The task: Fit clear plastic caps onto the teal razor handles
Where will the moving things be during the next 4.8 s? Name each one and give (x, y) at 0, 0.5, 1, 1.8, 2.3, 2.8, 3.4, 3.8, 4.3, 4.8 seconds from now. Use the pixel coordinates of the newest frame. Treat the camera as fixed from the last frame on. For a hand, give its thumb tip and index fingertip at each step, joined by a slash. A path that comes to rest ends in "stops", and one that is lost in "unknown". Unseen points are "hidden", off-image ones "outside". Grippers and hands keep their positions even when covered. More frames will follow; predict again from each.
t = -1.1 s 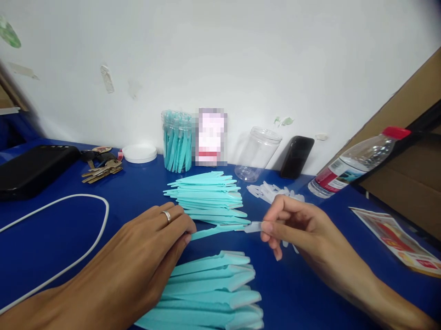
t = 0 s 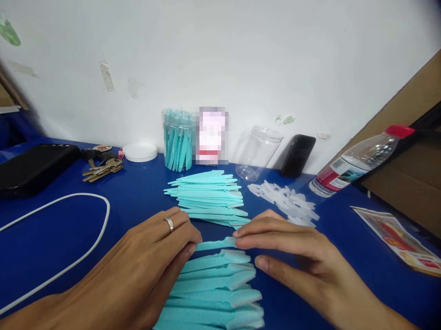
teal razor handle: (214, 245) (216, 253) (216, 264) hidden hidden hidden hidden hidden hidden hidden
clear plastic cap: (232, 241) (238, 252) (237, 264) hidden hidden hidden hidden hidden hidden hidden
teal razor handle: hidden hidden hidden (216, 217) (215, 221) (220, 211) (221, 211) (221, 211) (224, 222) (224, 227)
clear plastic cap: hidden hidden hidden hidden (267, 214) (272, 215) (263, 206) (267, 203) (257, 216) (258, 224)
left hand: (191, 243)/(195, 258) (190, 255)/(196, 267) (195, 257)/(201, 272) (185, 225)/(192, 225) (183, 221)/(181, 228) (182, 217)/(184, 223) (183, 217)/(184, 222) (182, 215)/(184, 221) (186, 224)/(188, 234) (184, 224)/(186, 238)
right hand: (251, 259)/(231, 246) (245, 250)/(249, 259) (244, 262)/(249, 272) (278, 213)/(277, 214) (273, 213)/(268, 217) (272, 203)/(278, 211) (267, 207)/(273, 208) (273, 202)/(276, 202) (261, 213)/(265, 212) (260, 226)/(265, 221)

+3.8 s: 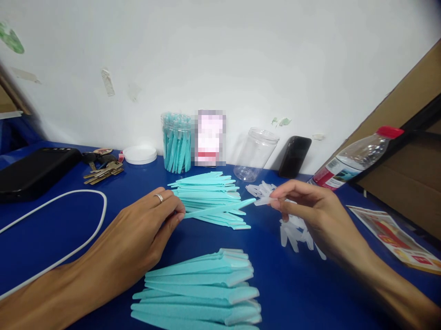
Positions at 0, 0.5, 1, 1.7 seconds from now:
teal razor handle: (219, 210) (222, 220) (222, 225) (208, 275)
clear plastic cap: (263, 202) (254, 214) (254, 221) (242, 273)
left hand: (182, 214)/(183, 220) (185, 223)/(188, 233) (183, 222)/(185, 237) unknown
right hand: (269, 201)/(273, 201) (258, 212)/(262, 210) (257, 223)/(261, 219) (244, 282)/(259, 274)

